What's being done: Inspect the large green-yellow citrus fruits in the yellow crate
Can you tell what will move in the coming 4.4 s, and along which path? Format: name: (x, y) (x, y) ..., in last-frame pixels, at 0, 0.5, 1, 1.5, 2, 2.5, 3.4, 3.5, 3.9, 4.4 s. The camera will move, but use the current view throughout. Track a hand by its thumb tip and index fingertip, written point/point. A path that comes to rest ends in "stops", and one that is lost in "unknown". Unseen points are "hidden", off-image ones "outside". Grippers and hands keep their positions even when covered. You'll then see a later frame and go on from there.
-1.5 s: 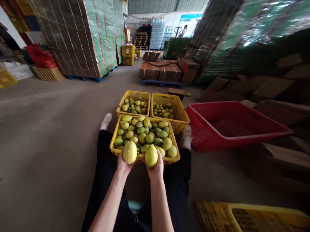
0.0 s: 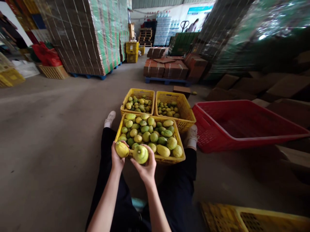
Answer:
large green-yellow citrus fruit: (140, 154) (143, 156) (147, 158) (151, 153) (153, 152) (156, 156) (151, 155) (151, 155) (152, 154) (153, 158)
ridged yellow citrus fruit: (122, 150) (132, 155) (136, 152) (139, 150) (135, 149) (134, 149) (133, 149) (133, 150) (132, 151) (133, 154)
left hand: (116, 140)/(123, 143) (128, 145)/(135, 152) unknown
right hand: (131, 158)/(142, 146) (135, 160)/(145, 149) (149, 151)/(151, 151) (150, 151)/(152, 148) (159, 149)/(156, 147) (161, 149)/(155, 148) (158, 149)/(153, 149) (158, 149)/(153, 148) (160, 149)/(153, 148) (157, 150)/(154, 149)

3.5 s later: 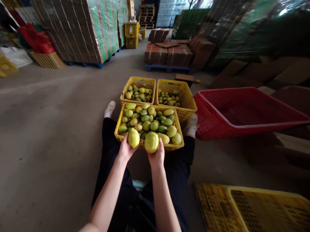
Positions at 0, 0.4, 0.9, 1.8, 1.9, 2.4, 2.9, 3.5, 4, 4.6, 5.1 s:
large green-yellow citrus fruit: (152, 142) (153, 142) (153, 145) (154, 144) (154, 144) (158, 143) (156, 150) (153, 145) (166, 156) (165, 166) (155, 177)
ridged yellow citrus fruit: (134, 138) (133, 139) (134, 141) (137, 142) (137, 142) (134, 141) (132, 149) (132, 142) (133, 175) (140, 89) hidden
left hand: (129, 132)/(134, 130) (128, 133)/(135, 131) (130, 132)/(137, 130) (132, 137)/(142, 139) (132, 137)/(142, 140) (129, 132)/(135, 131) (132, 135)/(135, 141) (131, 136)/(134, 131) (138, 163)/(140, 170) (134, 98)/(136, 99) (129, 138)/(129, 138)
right hand: (158, 137)/(154, 136) (160, 137)/(154, 136) (157, 138)/(155, 136) (156, 141)/(151, 138) (156, 141)/(151, 138) (168, 139)/(161, 134) (162, 146)/(157, 141) (160, 138)/(151, 137) (165, 148)/(161, 147) (165, 158)/(161, 159) (153, 167)/(152, 175)

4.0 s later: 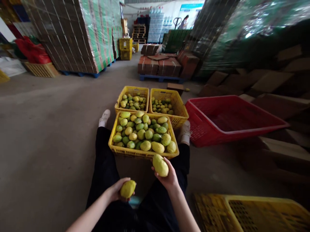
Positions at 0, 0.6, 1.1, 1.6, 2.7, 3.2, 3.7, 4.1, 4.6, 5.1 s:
large green-yellow citrus fruit: (160, 166) (160, 177) (151, 190) (171, 100) hidden hidden hidden hidden hidden hidden
ridged yellow citrus fruit: (128, 189) (133, 99) hidden hidden hidden hidden hidden hidden hidden hidden
large round yellow-green citrus fruit: (141, 134) (141, 134) (141, 134) (141, 134) (141, 134) (144, 133) (141, 122) (118, 114) (113, 110) (114, 106)
left hand: (133, 175)/(135, 183) (128, 107)/(129, 108) (123, 148)/(123, 147) (124, 148)/(124, 148) (135, 136)/(133, 138) (143, 142)/(142, 130) (141, 120)/(140, 118) (118, 104)/(126, 107) (112, 105)/(118, 102) (112, 105)/(117, 102)
right hand: (160, 157)/(156, 156) (159, 168)/(156, 169) (149, 179)/(147, 188) (178, 108)/(177, 109) (179, 168)/(178, 166) unknown

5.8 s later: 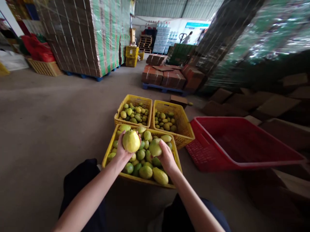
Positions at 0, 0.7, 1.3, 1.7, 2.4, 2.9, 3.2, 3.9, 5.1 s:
large round yellow-green citrus fruit: (131, 141) (139, 152) (140, 148) (141, 146) (141, 157) (153, 147) (152, 149) (149, 144) (149, 149)
small green citrus fruit: (155, 148) (155, 153) (149, 150) (145, 146) (139, 140) (138, 145) (137, 146) (132, 142) (132, 143)
left hand: (126, 130)/(131, 129) (139, 135)/(142, 139) unknown
right hand: (159, 138)/(155, 142) (148, 153)/(150, 144) (147, 144)/(148, 145) unknown

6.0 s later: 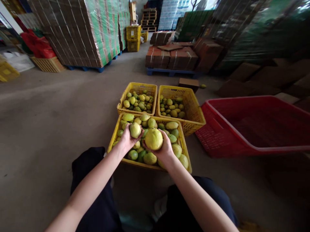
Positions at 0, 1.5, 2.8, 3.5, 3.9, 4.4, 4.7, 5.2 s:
large round yellow-green citrus fruit: (154, 139) (157, 139) (156, 138) (156, 137) (154, 136) (150, 133) (150, 137) (150, 140)
small green citrus fruit: (135, 130) (137, 129) (136, 132) (137, 129) (138, 130) (133, 131) (134, 136) (134, 137)
left hand: (131, 124)/(136, 122) (135, 120)/(141, 121) (134, 127)/(139, 122) (135, 124)/(138, 121) (135, 123)/(139, 121) (131, 119)/(135, 123) (134, 124)/(139, 130) (136, 127)/(140, 131)
right hand: (157, 130)/(155, 131) (162, 130)/(158, 131) (161, 130)/(158, 130) (159, 130)/(158, 130) (157, 129)/(156, 129) (141, 139)/(153, 126) (139, 143)/(151, 130) (140, 144)/(149, 131)

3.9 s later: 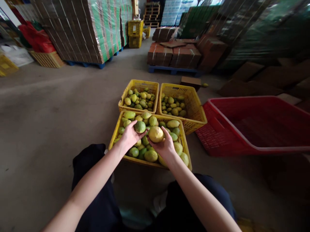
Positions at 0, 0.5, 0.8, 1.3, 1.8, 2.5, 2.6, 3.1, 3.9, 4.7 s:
small green citrus fruit: (140, 127) (135, 129) (137, 133) (137, 134) (136, 131) (136, 131) (136, 131) (136, 132) (135, 127) (138, 129)
left hand: (137, 121)/(141, 119) (134, 116)/(137, 120) (137, 121)/(141, 127) (139, 124)/(143, 128) (131, 118)/(135, 124) (133, 123)/(134, 123) (132, 122)/(133, 123) (130, 124)/(133, 124) (132, 120)/(134, 121) (134, 124)/(139, 125)
right hand: (159, 127)/(158, 127) (144, 137)/(156, 124) (141, 140)/(153, 127) (142, 141)/(152, 129) (143, 136)/(155, 127) (156, 127)/(155, 128) (157, 128)/(156, 129) (158, 130)/(156, 130) (154, 133)/(152, 130) (155, 127)/(149, 129)

